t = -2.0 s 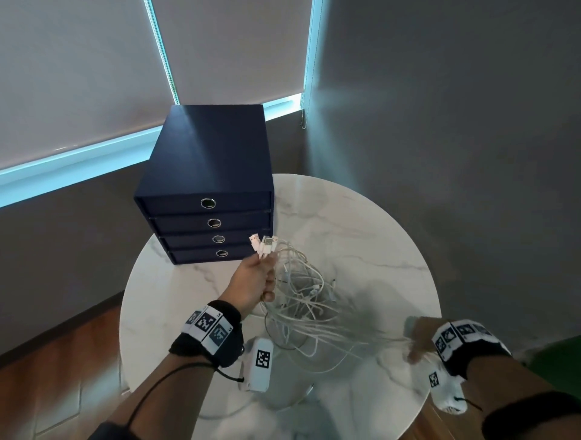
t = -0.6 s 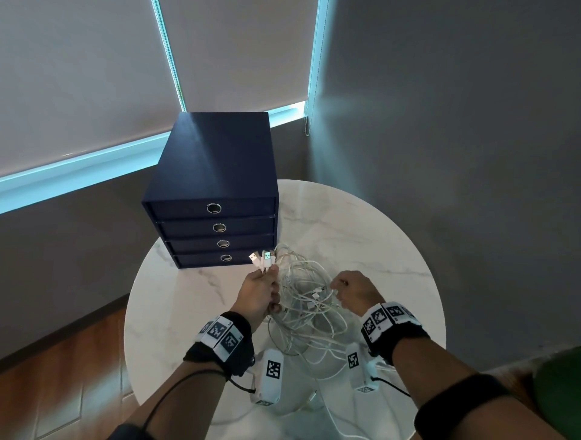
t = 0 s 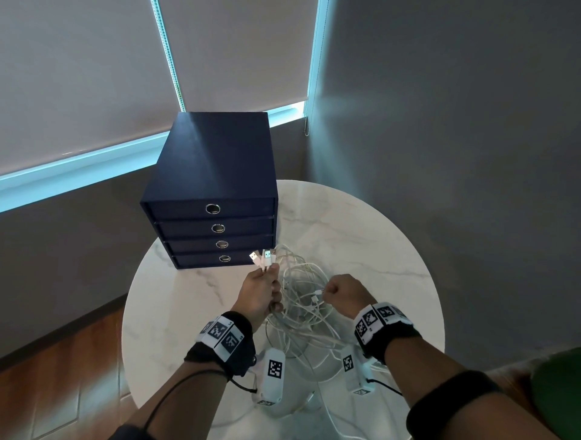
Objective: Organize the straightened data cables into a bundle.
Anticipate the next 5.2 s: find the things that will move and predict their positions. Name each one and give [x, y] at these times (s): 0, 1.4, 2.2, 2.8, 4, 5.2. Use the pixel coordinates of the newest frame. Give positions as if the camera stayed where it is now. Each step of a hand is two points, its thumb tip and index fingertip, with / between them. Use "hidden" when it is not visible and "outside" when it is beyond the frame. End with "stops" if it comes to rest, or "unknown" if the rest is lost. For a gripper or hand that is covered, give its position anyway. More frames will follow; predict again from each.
left hand: [277, 266]/[272, 280] [275, 281]/[279, 294] [269, 283]/[275, 297] [275, 249]/[278, 260] [279, 248]/[273, 260] [289, 259]/[286, 260]
right hand: [325, 295]/[327, 300] [318, 271]/[315, 266] [331, 208]/[333, 209] [299, 235]/[294, 247] [339, 260]/[334, 265] [299, 254]/[295, 268]

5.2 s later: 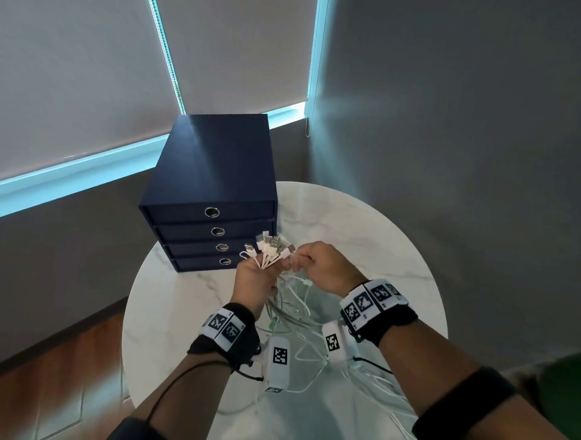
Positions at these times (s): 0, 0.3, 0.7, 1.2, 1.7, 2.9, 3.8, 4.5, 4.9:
bundle of white data cables: [290, 311] [291, 318] [294, 316] [300, 319] [289, 318] [283, 323] [287, 281] [301, 292] [303, 284]
left hand: [288, 262]/[285, 264] [284, 268]/[281, 270] [271, 273]/[268, 281] [290, 250]/[301, 251] [273, 266]/[281, 271] [240, 254]/[246, 274] [234, 219]/[244, 239] [223, 225]/[231, 244] [221, 223]/[229, 242]
right hand: [299, 258]/[295, 272] [316, 208]/[307, 219] [351, 169]/[335, 171] [321, 217]/[306, 217] [379, 189]/[367, 180] [455, 209]/[449, 201] [303, 300]/[308, 311] [378, 312]/[391, 321] [408, 295]/[423, 312]

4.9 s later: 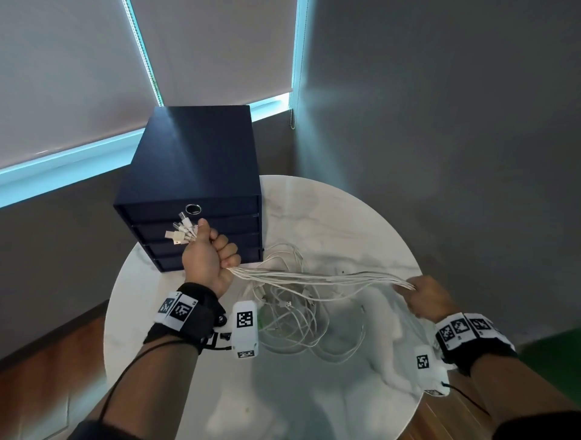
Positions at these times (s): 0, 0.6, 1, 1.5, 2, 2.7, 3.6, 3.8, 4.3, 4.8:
bundle of white data cables: [290, 279] [302, 306] [279, 289] [279, 291] [286, 291] [281, 279] [295, 335] [293, 331] [286, 318] [279, 321]
left hand: [203, 220]/[212, 239] [267, 240]/[272, 263] [270, 245]/[271, 256] [274, 250]/[265, 253] [291, 264]/[276, 266] [292, 277]/[299, 288] [254, 270]/[258, 287] [256, 273]/[258, 289] [257, 274]/[259, 289] [264, 274]/[277, 283]
right hand: [395, 286]/[409, 302] [331, 316]/[338, 277] [279, 300]/[293, 316] [286, 302]/[301, 312] [280, 303]/[292, 309] [286, 299]/[282, 295] [387, 355]/[399, 339] [340, 300]/[348, 307] [313, 282]/[314, 291] [269, 291]/[271, 296]

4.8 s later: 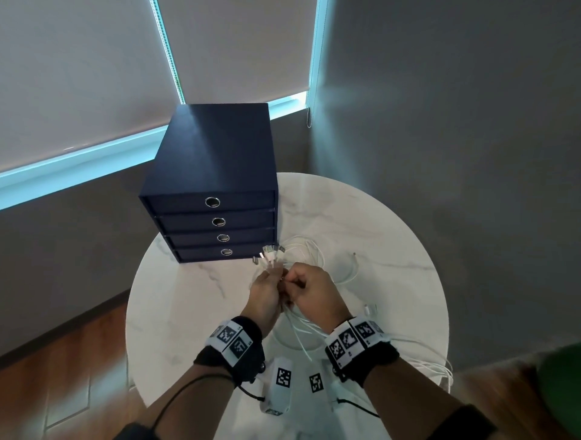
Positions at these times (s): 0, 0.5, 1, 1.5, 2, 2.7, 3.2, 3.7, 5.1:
bundle of white data cables: [292, 313] [289, 303] [297, 304] [296, 308] [288, 320] [295, 312] [303, 309] [299, 264] [268, 331]
left hand: [279, 267]/[291, 276] [240, 243]/[248, 253] [281, 244]/[285, 257] [278, 250]/[280, 257] [264, 258]/[272, 261] [286, 247]/[293, 257] [259, 230]/[266, 246] [262, 200]/[271, 218] [246, 277]/[246, 295]
right hand: [284, 284]/[286, 288] [335, 300]/[335, 302] [283, 253]/[280, 257] [324, 258]/[326, 229] [367, 198]/[363, 209] [326, 247]/[325, 264] [424, 237]/[446, 236] [303, 278]/[315, 296] [282, 304]/[283, 313]

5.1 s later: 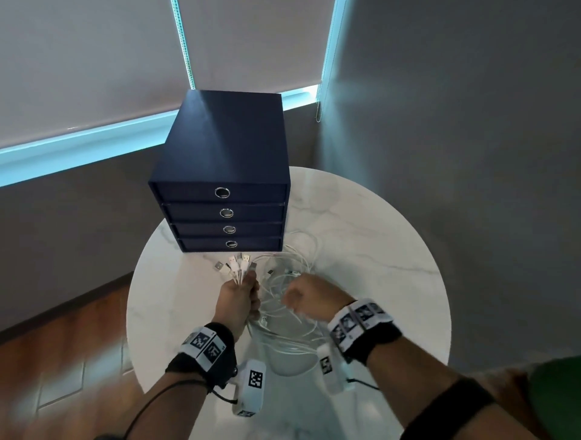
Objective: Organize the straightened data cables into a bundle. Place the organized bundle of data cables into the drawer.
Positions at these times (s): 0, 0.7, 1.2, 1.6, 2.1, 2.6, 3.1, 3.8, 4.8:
bundle of white data cables: [272, 327] [259, 335] [277, 321] [281, 317] [284, 309] [300, 316] [302, 315] [300, 324] [300, 322]
left hand: [252, 270]/[252, 289] [240, 287]/[237, 304] [264, 270]/[266, 287] [267, 267]/[272, 282] [249, 256]/[256, 268] [284, 246]/[276, 259] [291, 253]/[292, 254] [289, 259]/[285, 268] [289, 259]/[288, 266]
right hand: [288, 300]/[288, 310] [276, 333]/[278, 329] [289, 277]/[286, 277] [285, 268]/[286, 268] [298, 299]/[298, 300] [314, 249]/[316, 258] [347, 230]/[337, 218] [351, 237]/[339, 226] [329, 228]/[326, 234]

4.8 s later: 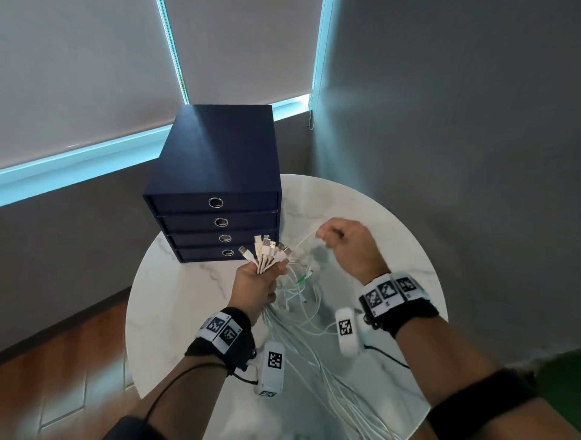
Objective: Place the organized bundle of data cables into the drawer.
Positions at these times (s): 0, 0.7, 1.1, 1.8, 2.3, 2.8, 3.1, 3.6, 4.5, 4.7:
bundle of white data cables: [295, 327] [295, 326] [298, 320] [287, 332] [276, 324] [308, 298] [295, 283] [307, 286] [289, 311] [282, 306]
left hand: [283, 265]/[282, 271] [293, 263]/[295, 268] [294, 255]/[297, 258] [277, 275]/[268, 281] [237, 251]/[243, 261] [286, 215]/[294, 236] [257, 215]/[267, 232] [229, 221]/[237, 234] [267, 263]/[267, 281] [268, 277]/[271, 286]
right hand: [320, 232]/[317, 239] [315, 234]/[309, 242] [337, 224]/[326, 234] [398, 206]/[389, 207] [526, 278]/[522, 293] [322, 275]/[320, 269] [297, 310]/[316, 328] [424, 310]/[429, 321] [257, 250]/[258, 227] [253, 244]/[239, 243]

